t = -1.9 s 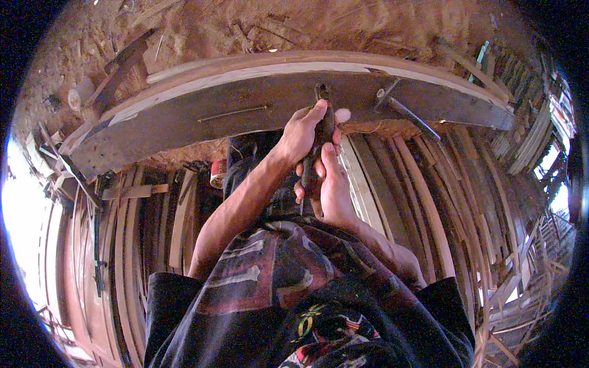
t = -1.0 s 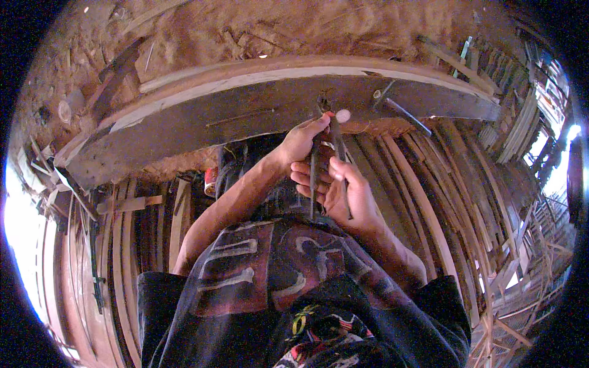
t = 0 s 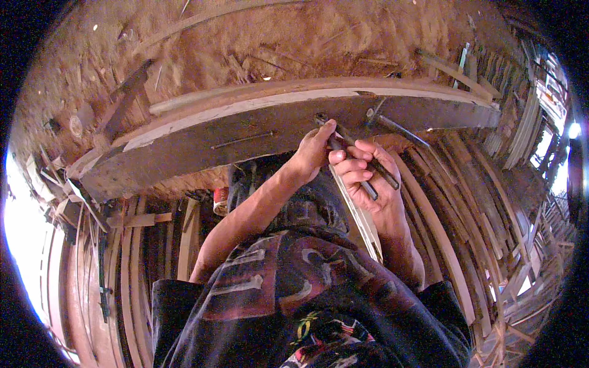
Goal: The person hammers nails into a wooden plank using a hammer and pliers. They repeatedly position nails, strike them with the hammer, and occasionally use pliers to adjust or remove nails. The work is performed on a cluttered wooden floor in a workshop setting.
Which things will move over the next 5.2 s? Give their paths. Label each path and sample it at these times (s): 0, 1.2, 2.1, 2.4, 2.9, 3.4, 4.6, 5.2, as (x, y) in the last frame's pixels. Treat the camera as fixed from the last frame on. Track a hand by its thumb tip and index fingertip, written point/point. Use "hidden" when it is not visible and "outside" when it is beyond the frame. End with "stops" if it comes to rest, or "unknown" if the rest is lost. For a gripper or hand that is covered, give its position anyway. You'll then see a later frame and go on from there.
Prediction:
black pincer pliers with orange bands: (352, 152) (417, 130) stops
wooden-handled hammer: (396, 127) (396, 127) (386, 121) (377, 128) (226, 153) (303, 145) (277, 129) (276, 131)
long steel nail: (243, 140) (243, 140) (236, 187) (234, 207) (187, 182) (170, 188) (154, 146) (160, 139)
left hand: (329, 123)/(343, 134) (277, 113)/(262, 93) (236, 184)/(230, 180) (234, 203)/(232, 202) (194, 182)/(190, 178) (177, 186)/(182, 181) (168, 131)/(170, 128) (174, 127)/(173, 124)
right hand: (361, 142)/(368, 159) (407, 149)/(411, 140) (397, 135)/(401, 120) (391, 136)/(389, 117) (256, 157)/(254, 134) (327, 159)/(338, 140) (290, 149)/(305, 131) (287, 151)/(306, 133)

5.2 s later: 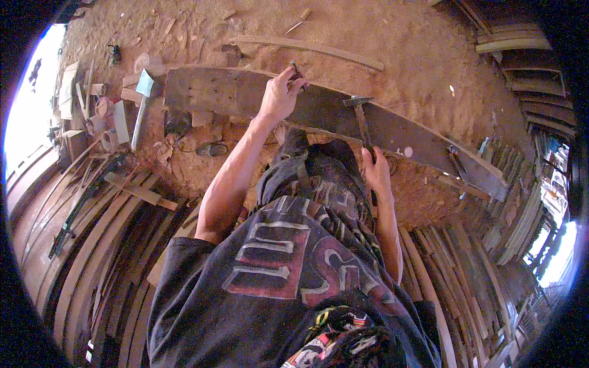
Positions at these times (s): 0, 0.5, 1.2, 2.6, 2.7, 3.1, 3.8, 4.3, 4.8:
wooden-handled hammer: (364, 129) (369, 118) (353, 113) (392, 126) (393, 127) (384, 127) stops
long steel nail: (298, 75) (305, 76) (313, 86) hidden hidden (302, 103) (262, 72) (275, 78) (275, 76)
left hand: (302, 80)/(300, 79) (307, 82)/(306, 77) (312, 91)/(317, 85) (326, 81)/(318, 93) (319, 75)/(315, 94) (335, 117)/(325, 123) (269, 81)/(271, 81) (278, 78)/(278, 77) (281, 79)/(280, 78)
right hand: (363, 150)/(375, 147) (362, 146)/(371, 142) (358, 143)/(367, 132) (379, 136)/(386, 141) (377, 134)/(386, 139) (369, 136)/(378, 141) stops

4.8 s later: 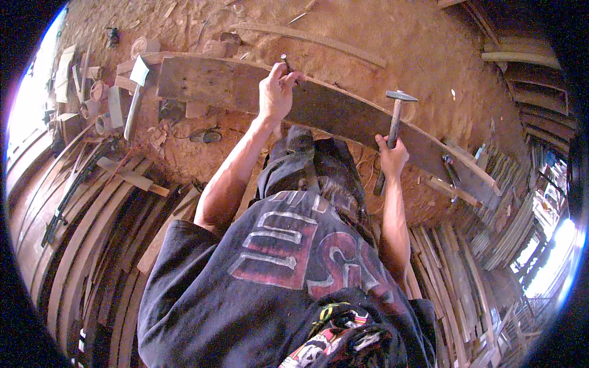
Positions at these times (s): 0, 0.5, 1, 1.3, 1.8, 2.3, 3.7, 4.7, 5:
wooden-handled hammer: (394, 127) (394, 127) (393, 128) (393, 129) (331, 118) (317, 125) (367, 121) (247, 55) (272, 55)
long steel nail: (290, 69) (293, 69) (296, 69) (299, 69) (303, 70) (306, 70) (286, 74) (290, 67) (286, 65)
left hand: (294, 72)/(293, 71) (296, 74)/(294, 71) (299, 75)/(295, 68) (301, 76)/(298, 70) (304, 79)/(303, 74) (308, 79)/(309, 75) (287, 68)/(288, 72) (297, 68)/(294, 63) (293, 66)/(292, 64)
right hand: (377, 135)/(385, 141) (377, 135)/(385, 141) (378, 134)/(385, 140) (380, 132)/(388, 138) (351, 122)/(360, 100) (357, 117)/(368, 91) (360, 135)/(369, 127) (299, 48)/(289, 30) (326, 59)/(322, 40)

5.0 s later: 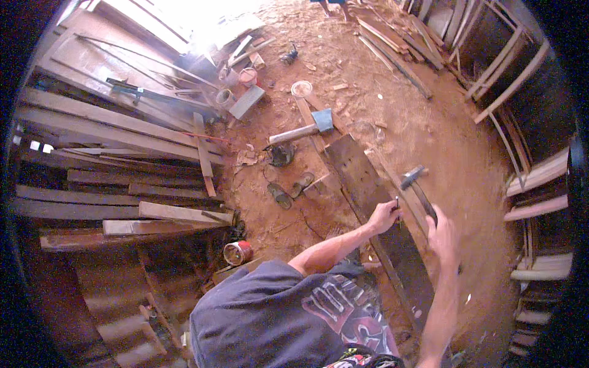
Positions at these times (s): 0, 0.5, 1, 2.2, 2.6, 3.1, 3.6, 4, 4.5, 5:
black pincer pliers with orange bands: (438, 341) (438, 341) (438, 341) (419, 295) (405, 268) (414, 277) (425, 281) stops
wooden-handled hammer: (427, 203) (420, 289) (422, 304) stops
long steel nail: (398, 206) (391, 202) (391, 202) (358, 144) (371, 157) (376, 171) (378, 183) (378, 186) (376, 184) (376, 180)
left hand: (401, 210)/(400, 208) (396, 208)/(392, 209) (396, 204)/(386, 205) (362, 149)/(355, 145) (372, 160)/(366, 155) (379, 174)/(372, 169) (378, 187)/(374, 183) (377, 190)/(374, 184) (376, 187)/(372, 182) (377, 182)/(372, 178)
right hand: (429, 220)/(433, 209) (406, 300)/(416, 296) (424, 345)/(440, 344) (411, 308)/(415, 302) (400, 284)/(403, 275) (416, 292)/(414, 277) (434, 286)/(424, 277) (430, 289)/(424, 279) (428, 279)/(415, 270) (423, 274)/(414, 265)

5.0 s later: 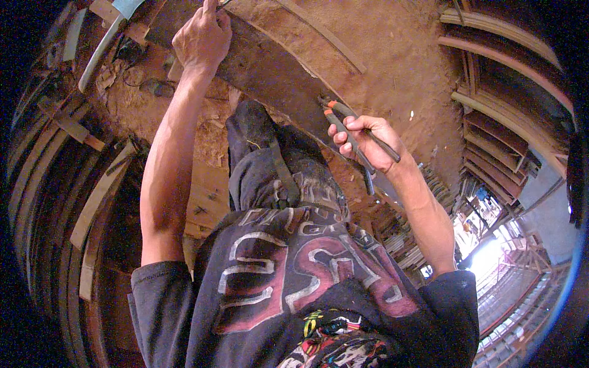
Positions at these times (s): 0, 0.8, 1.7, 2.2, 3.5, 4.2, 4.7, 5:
black pincer pliers with orange bands: (354, 129) (358, 127) (359, 132) (345, 145) (354, 140) (318, 134) (368, 123) (355, 117)
long steel nail: (221, 6) (218, 2) (215, 3) (216, 5) hidden (240, 4) outside outside
left hand: (223, 8)/(213, 6) (219, 6)/(211, 3) (218, 7)/(207, 4) (220, 9)/(209, 3) (233, 17)/(226, 11) (239, 11)/(230, 4) (241, 5)/outside (236, 1)/outside
right hand: (354, 122)/(334, 108) (357, 117)/(340, 103) (356, 123)/(344, 111) (346, 159)/(332, 134) (349, 129)/(346, 121) (302, 136)/(307, 131) (355, 124)/(364, 119) (337, 119)/(349, 112)

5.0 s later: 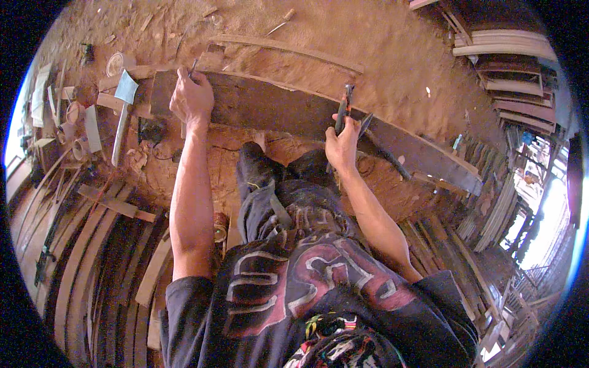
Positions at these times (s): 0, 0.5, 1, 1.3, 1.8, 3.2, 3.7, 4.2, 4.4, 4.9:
black pincer pliers with orange bands: (341, 120) (334, 120) (340, 126) (340, 126) (334, 116) (374, 146) stops
wooden-handled hammer: (382, 149) (382, 149) (378, 146) (370, 147) (322, 119) (344, 151) (247, 121) (342, 133) (307, 114) (302, 133)
long steel nail: (192, 69) (188, 67) (182, 67) (178, 66) (172, 66) (215, 197) (217, 179) (216, 198) (219, 189) (185, 188)
left hand: (196, 73)/(186, 72) (190, 71)/(182, 69) (189, 67)/(180, 66) (196, 61)/(186, 59) (170, 76)/(161, 73) (218, 198)/(218, 197) (222, 183)/(223, 182) (219, 198)/(221, 196) (222, 190)/(224, 190) (192, 189)/(195, 184)
right hand: (331, 129)/(339, 117) (326, 133)/(337, 115) (369, 148)/(380, 140) (361, 149)/(370, 147) (305, 117)/(321, 117) (351, 159)/(354, 145) (267, 125)/(273, 112) (351, 143)/(357, 128) (322, 125)/(328, 112) (319, 144)/(322, 131)

